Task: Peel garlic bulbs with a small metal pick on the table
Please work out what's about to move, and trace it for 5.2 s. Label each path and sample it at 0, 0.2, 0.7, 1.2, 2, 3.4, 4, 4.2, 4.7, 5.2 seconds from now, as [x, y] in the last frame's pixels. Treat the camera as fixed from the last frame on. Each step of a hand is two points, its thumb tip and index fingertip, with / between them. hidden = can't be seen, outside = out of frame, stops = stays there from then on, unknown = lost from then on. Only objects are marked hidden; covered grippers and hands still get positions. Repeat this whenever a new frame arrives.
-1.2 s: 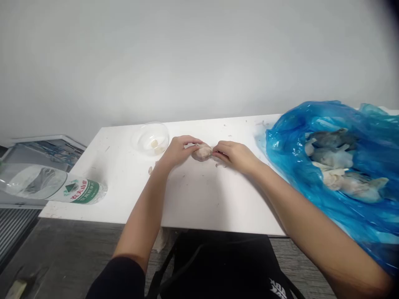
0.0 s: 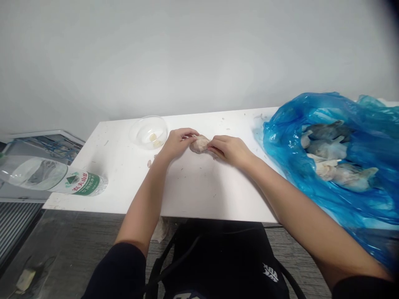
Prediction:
garlic bulb: [199, 145] [200, 144] [197, 141] [198, 139] [196, 136] [199, 137] [197, 134] [201, 138] [201, 144] [201, 144]
small metal pick: [210, 145] [211, 145] [213, 145] [214, 145] [217, 134] [212, 137] [215, 132] [214, 133] [212, 142] [211, 142]
left hand: [195, 139]/[200, 138] [193, 137]/[197, 136] [191, 135]/[192, 133] [192, 134]/[192, 132] [189, 131]/[189, 131] [192, 134]/[192, 135] [189, 130]/[189, 132] [193, 132]/[195, 135] [199, 138]/[200, 144] [201, 139]/[199, 144]
right hand: [211, 147]/[210, 151] [211, 148]/[211, 151] [216, 147]/[216, 151] [218, 143]/[217, 145] [222, 133]/[220, 135] [216, 136]/[217, 140] [221, 133]/[218, 132] [219, 134]/[217, 135] [214, 141]/[214, 144] [213, 140]/[214, 145]

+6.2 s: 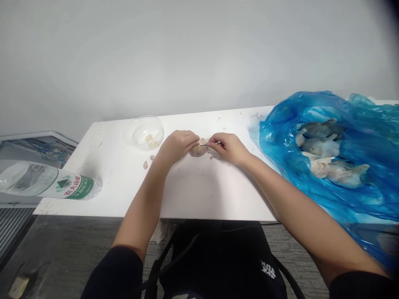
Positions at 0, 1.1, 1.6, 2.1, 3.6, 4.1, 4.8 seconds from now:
left hand: [198, 141]/[196, 146] [200, 150]/[199, 148] [202, 153]/[201, 146] [201, 151]/[201, 146] [196, 145]/[197, 149] stops

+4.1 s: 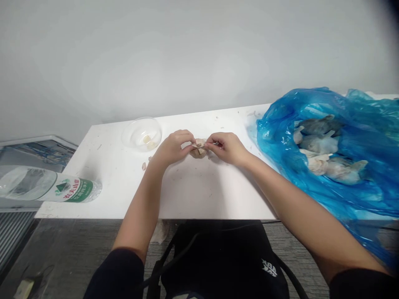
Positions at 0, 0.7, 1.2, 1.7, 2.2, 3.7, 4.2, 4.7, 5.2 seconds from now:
garlic bulb: [199, 149] [200, 149] [197, 146] [198, 147] [198, 146] [198, 146] [194, 144] [191, 140] [191, 139]
small metal pick: [206, 146] [207, 140] [207, 142] [210, 140] [211, 137] [208, 135] [215, 129] [223, 124] [224, 128]
left hand: [195, 145]/[195, 148] [194, 145]/[196, 146] [200, 152]/[201, 139] [200, 144]/[200, 142] [199, 145]/[201, 138] [192, 139]/[198, 141] [186, 138]/[190, 138] [182, 135]/[182, 139] [180, 134]/[179, 135]
right hand: [206, 145]/[208, 150] [208, 140]/[210, 145] [209, 140]/[211, 145] [213, 139]/[215, 144] [216, 135]/[214, 137] [214, 133]/[213, 138] [219, 127]/[220, 133] [228, 123]/[227, 128] [228, 126]/[229, 131]

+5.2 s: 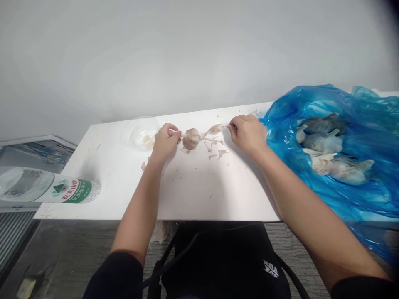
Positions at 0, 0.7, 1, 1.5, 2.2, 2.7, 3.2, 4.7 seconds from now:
garlic bulb: [191, 139] [189, 134] [198, 138] [202, 146] [197, 143] [190, 139] [194, 137] [197, 138]
small metal pick: [225, 127] [224, 125] [214, 129] [210, 134] [213, 131] [218, 126] [214, 133] [213, 138]
left hand: [179, 133]/[179, 135] [178, 131]/[174, 139] [187, 133]/[183, 143] [191, 138]/[187, 147] [188, 136]/[182, 145] [181, 132]/[178, 142] [183, 130]/[181, 141] [185, 130]/[184, 141]
right hand: [229, 125]/[230, 130] [229, 124]/[228, 129] [218, 128]/[217, 132] [215, 133]/[214, 137] [218, 130]/[219, 136] [224, 126]/[224, 131] [220, 132]/[219, 136] [218, 136]/[218, 140]

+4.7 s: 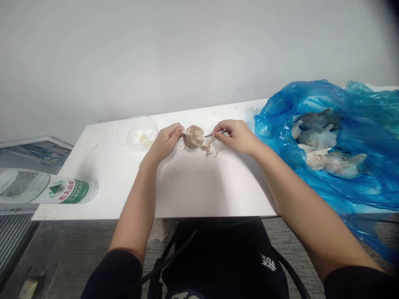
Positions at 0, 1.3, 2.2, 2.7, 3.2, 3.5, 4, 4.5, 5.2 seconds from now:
garlic bulb: [194, 136] [186, 131] [193, 140] [196, 141] [197, 139] [198, 139] [193, 136] stops
small metal pick: [209, 135] [205, 139] [207, 131] [206, 131] [209, 129] [210, 128] [213, 123] [204, 132] [208, 129]
left hand: [181, 128]/[181, 139] [175, 124]/[174, 135] [183, 131]/[181, 142] [187, 134]/[183, 145] [188, 132]/[187, 143] [187, 131]/[187, 141] [182, 128]/[182, 138] [185, 134]/[182, 143] [185, 131]/[186, 140]
right hand: [215, 134]/[215, 138] [209, 137]/[212, 142] [209, 131]/[209, 133] [209, 132]/[212, 135] [213, 129]/[212, 133] [214, 128]/[213, 133] [219, 124]/[216, 126] [208, 133]/[208, 135] [209, 128]/[212, 133]

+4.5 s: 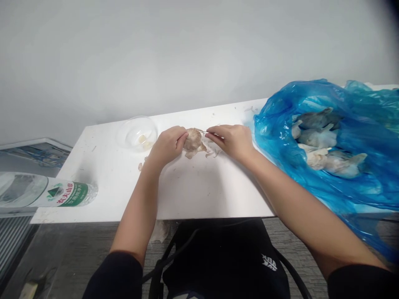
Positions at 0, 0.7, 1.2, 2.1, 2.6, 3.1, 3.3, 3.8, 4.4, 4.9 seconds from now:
garlic bulb: [193, 140] [195, 137] [195, 134] [188, 130] [189, 131] [189, 130] [189, 130] [189, 132] stops
small metal pick: [204, 132] [208, 130] [208, 127] [205, 127] [205, 125] [206, 124] [205, 124] [205, 125] [206, 128] [207, 131]
left hand: [185, 135]/[182, 144] [185, 132]/[185, 141] [182, 125]/[183, 136] [171, 118]/[175, 130] [173, 120]/[175, 130] [173, 119]/[176, 131] [173, 119]/[176, 131] [174, 119]/[176, 131] [175, 121]/[177, 132] [178, 123]/[179, 132]
right hand: [207, 134]/[208, 136] [209, 129]/[211, 134] [208, 126]/[211, 132] [206, 125]/[209, 132] [206, 126]/[209, 131] [207, 124]/[210, 129] [207, 125]/[210, 130] [207, 127]/[211, 133] [206, 128]/[211, 133] [211, 132]/[212, 137]

